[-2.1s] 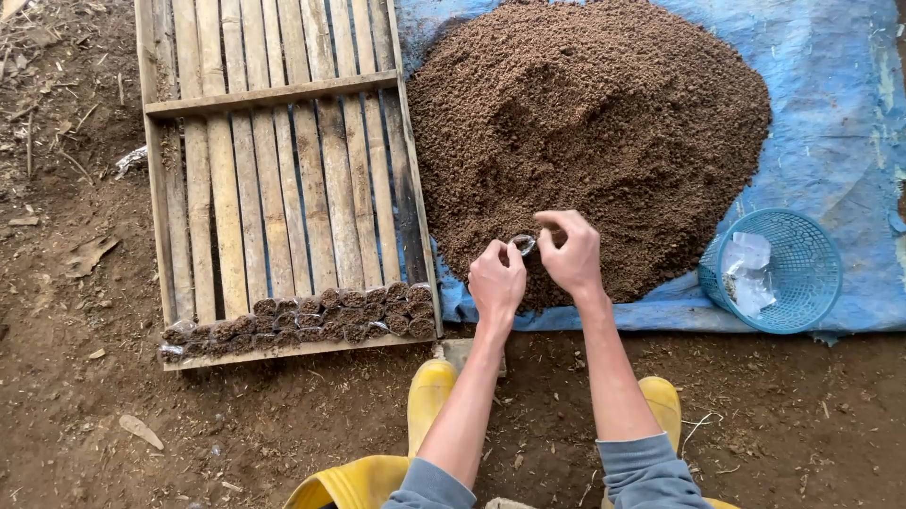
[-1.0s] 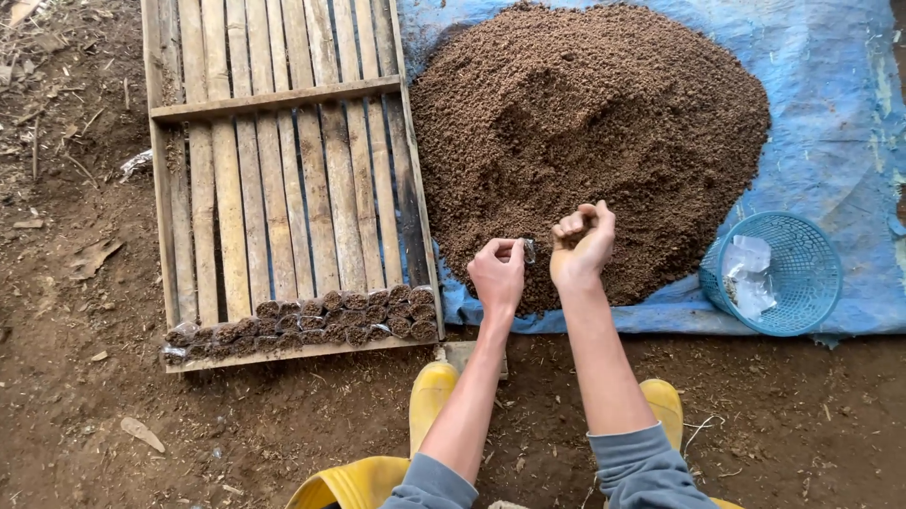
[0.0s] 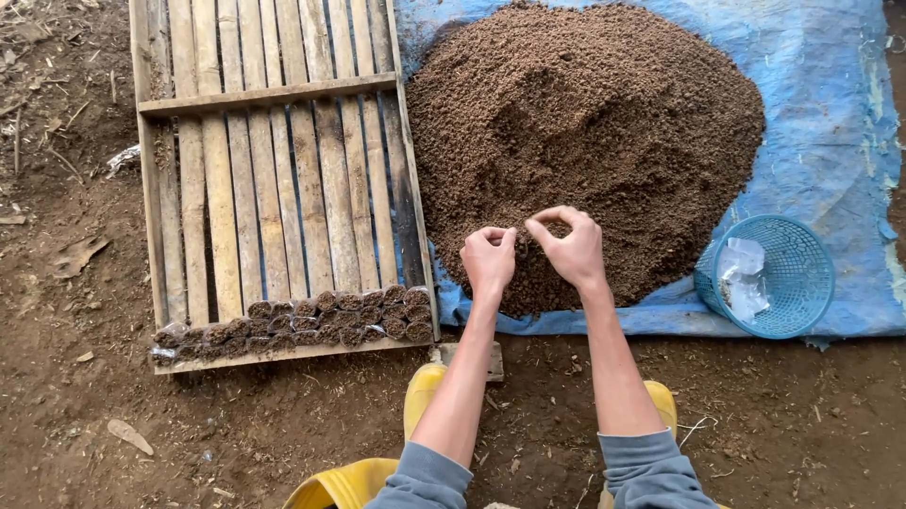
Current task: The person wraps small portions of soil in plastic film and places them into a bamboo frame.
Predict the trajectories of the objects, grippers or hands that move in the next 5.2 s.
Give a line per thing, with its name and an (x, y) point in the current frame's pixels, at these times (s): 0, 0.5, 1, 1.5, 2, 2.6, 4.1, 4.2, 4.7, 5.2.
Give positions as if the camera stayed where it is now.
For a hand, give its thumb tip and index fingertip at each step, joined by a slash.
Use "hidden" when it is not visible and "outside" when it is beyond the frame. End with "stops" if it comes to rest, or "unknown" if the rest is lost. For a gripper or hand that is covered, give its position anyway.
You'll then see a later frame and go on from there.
left hand: (515, 234)/(513, 235) (510, 232)/(509, 233) (510, 235)/(511, 233) (513, 251)/(502, 248) (501, 247)/(505, 244) (504, 250)/(501, 241) (510, 243)/(510, 249) stops
right hand: (527, 225)/(533, 219) (518, 246)/(519, 227) (518, 245)/(518, 222) (522, 240)/(519, 226) (517, 244)/(516, 224) (527, 235)/(521, 225) (604, 205)/(584, 209) (606, 203)/(587, 210) (569, 198)/(548, 215) (558, 196)/(531, 211)

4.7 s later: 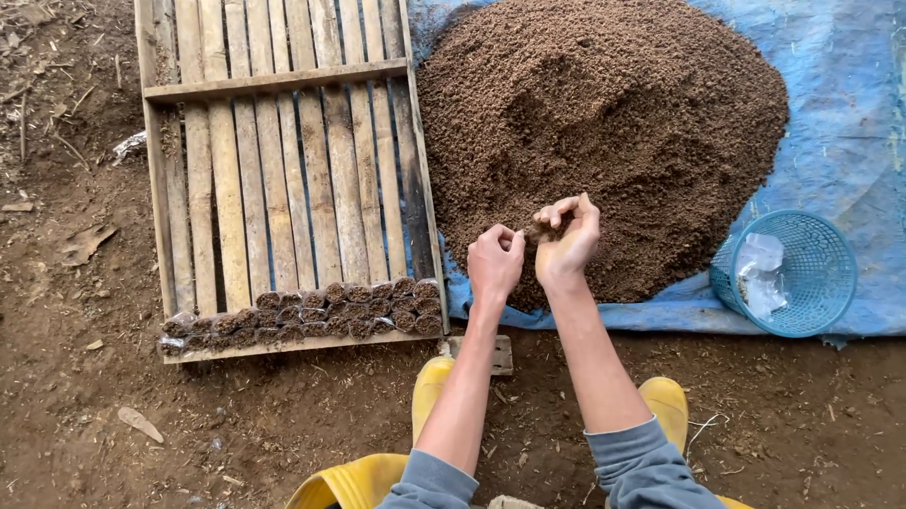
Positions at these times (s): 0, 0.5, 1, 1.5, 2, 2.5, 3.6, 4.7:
right hand: (585, 193)/(563, 211) (574, 191)/(546, 206) (532, 243)/(532, 229) (531, 240)/(532, 228) (533, 242)/(530, 226) (525, 242)/(521, 231) (522, 243)/(521, 225) (531, 244)/(530, 237)

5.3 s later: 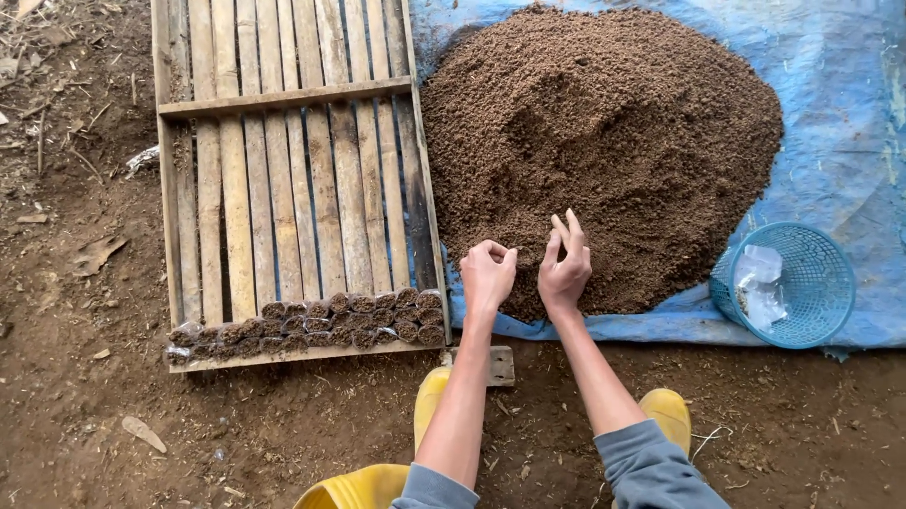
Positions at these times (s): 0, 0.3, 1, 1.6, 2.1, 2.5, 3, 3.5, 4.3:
left hand: (515, 255)/(512, 259) (515, 256)/(511, 260) (515, 253)/(514, 257) (523, 255)/(514, 256) (518, 262)/(514, 256) (511, 258)/(512, 257) (522, 261)/(516, 251) (529, 272)/(513, 249) (518, 261)/(511, 251)
right hand: (558, 233)/(569, 210) (594, 222)/(586, 219) (570, 201)/(549, 216) (555, 205)/(537, 227) (526, 254)/(524, 244) (528, 256)/(526, 246) (534, 248)/(529, 240) (531, 246)/(529, 244) (531, 263)/(534, 263)

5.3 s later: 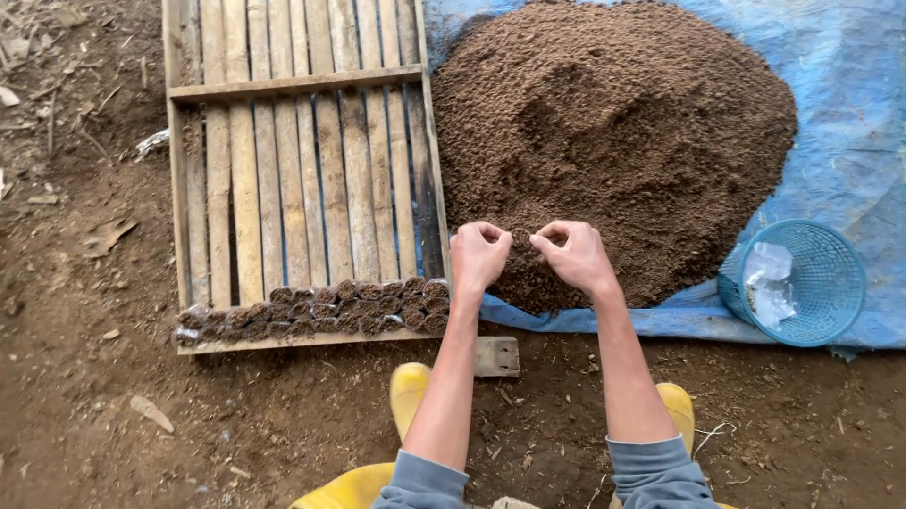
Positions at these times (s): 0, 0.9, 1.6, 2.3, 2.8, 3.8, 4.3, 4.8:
small plastic soil pouch: (521, 240) (252, 277) (259, 294) (255, 294) (248, 297) (256, 295) (248, 295) (245, 298)
left hand: (506, 239)/(509, 240) (239, 281)/(249, 279) (244, 301)/(254, 300) (237, 288)/(243, 290) (225, 282)/(234, 285) (252, 297)/(255, 286) (250, 300)/(260, 286) (227, 304)/(254, 289)
right hand: (534, 243)/(532, 243) (257, 278)/(267, 275) (270, 290)/(278, 286) (255, 282)/(259, 296) (267, 300)/(248, 289) (258, 294)/(253, 288) (250, 299)/(247, 293) (255, 290)/(252, 294)

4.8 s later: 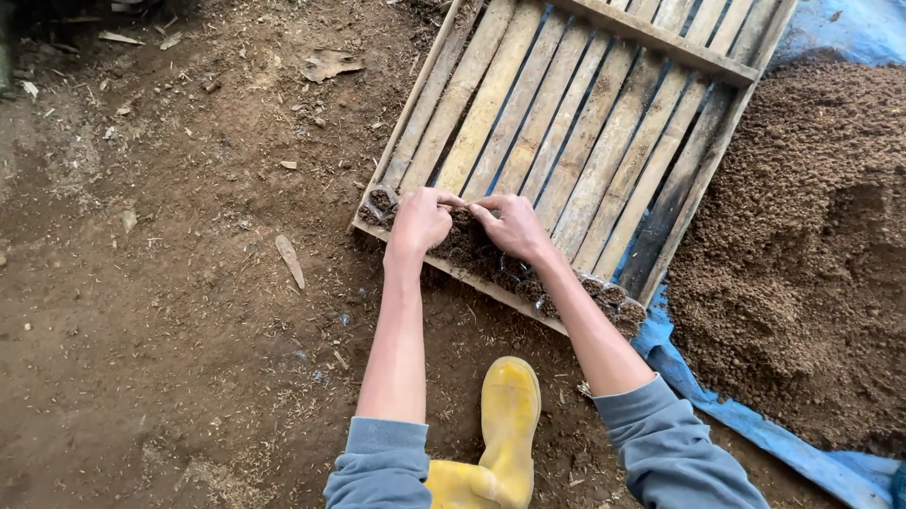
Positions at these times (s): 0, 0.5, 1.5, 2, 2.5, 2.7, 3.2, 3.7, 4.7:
small plastic soil pouch: (460, 215) (495, 239) stops
left hand: (443, 212)/(470, 211) (502, 200)/(523, 191) (815, 392)/(809, 387) outside (897, 490)/(895, 483) (885, 484)/(886, 478) (905, 497)/outside outside outside
right hand: (471, 212)/(462, 212) (579, 225)/(568, 205) outside outside outside outside outside outside outside

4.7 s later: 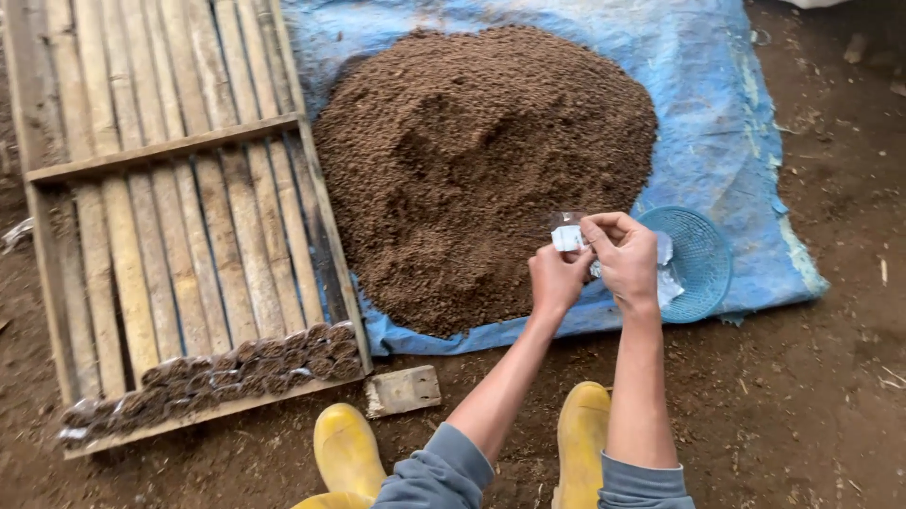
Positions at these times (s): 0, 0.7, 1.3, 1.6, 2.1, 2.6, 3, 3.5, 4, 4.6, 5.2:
clear plastic film sleeve: (568, 232) (618, 228) (626, 222) (621, 237) (624, 232) (532, 262) (443, 268) (359, 277) (379, 264) (409, 267) (414, 250)
left hand: (590, 251)/(588, 260) (645, 268)/(640, 269) (654, 279)/(652, 274) (658, 280)/(654, 276) (608, 244)/(616, 232) (533, 244)/(530, 240) (440, 259)/(446, 268) (345, 270)/(360, 283) (380, 251)/(381, 266) (406, 242)/(419, 259) (418, 260)/(419, 267)
right hand: (581, 220)/(584, 217) (636, 216)/(639, 219) (643, 219)/(642, 223) (655, 225)/(651, 225) (633, 238)/(625, 237) (534, 240)/(537, 236) (441, 260)/(440, 242) (354, 263)/(358, 271) (367, 250)/(370, 258) (403, 261)/(400, 253) (419, 239)/(417, 233)

